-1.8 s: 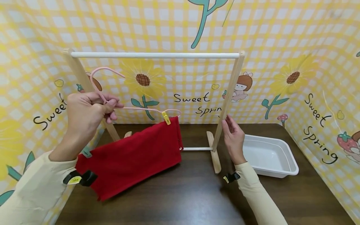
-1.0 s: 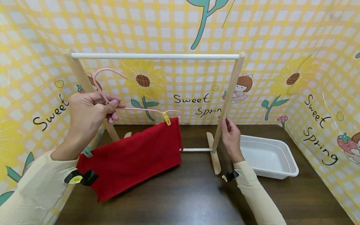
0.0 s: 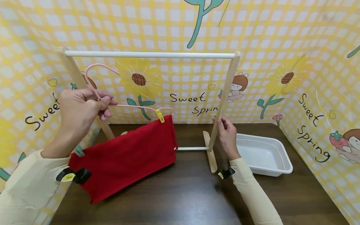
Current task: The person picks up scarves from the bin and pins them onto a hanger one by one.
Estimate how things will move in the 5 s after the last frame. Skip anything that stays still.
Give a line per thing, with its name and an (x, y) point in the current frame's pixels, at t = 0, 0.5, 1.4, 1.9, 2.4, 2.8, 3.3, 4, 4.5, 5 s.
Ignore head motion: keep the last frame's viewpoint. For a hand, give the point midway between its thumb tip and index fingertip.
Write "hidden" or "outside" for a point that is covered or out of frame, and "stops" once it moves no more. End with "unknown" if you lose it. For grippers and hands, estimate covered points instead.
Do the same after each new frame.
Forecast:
pink hanger with red scarf clipped on: (122, 146) (120, 144) (117, 142) (115, 141) (114, 140) (112, 138) (111, 137) (110, 134) stops
left hand: (108, 99) (106, 97) (102, 95) (101, 93) (100, 89) (98, 87) (97, 87) stops

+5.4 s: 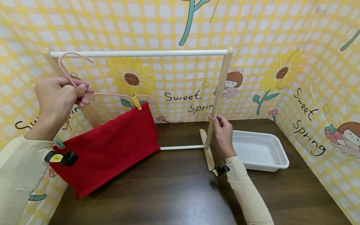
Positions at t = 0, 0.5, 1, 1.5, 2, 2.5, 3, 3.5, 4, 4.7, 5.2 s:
pink hanger with red scarf clipped on: (102, 136) (101, 135) (101, 134) (100, 132) (100, 130) stops
left hand: (85, 87) (83, 86) (83, 85) (81, 82) (81, 79) (82, 77) (79, 80) (80, 80) (81, 78) (81, 79) (83, 81)

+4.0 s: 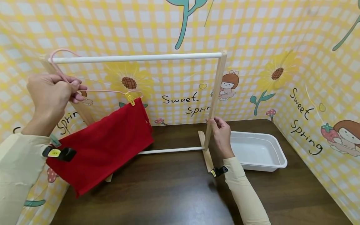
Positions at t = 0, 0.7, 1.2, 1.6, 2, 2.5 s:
left hand: (78, 83) (78, 84) (80, 86) (81, 87) (81, 88) (82, 91)

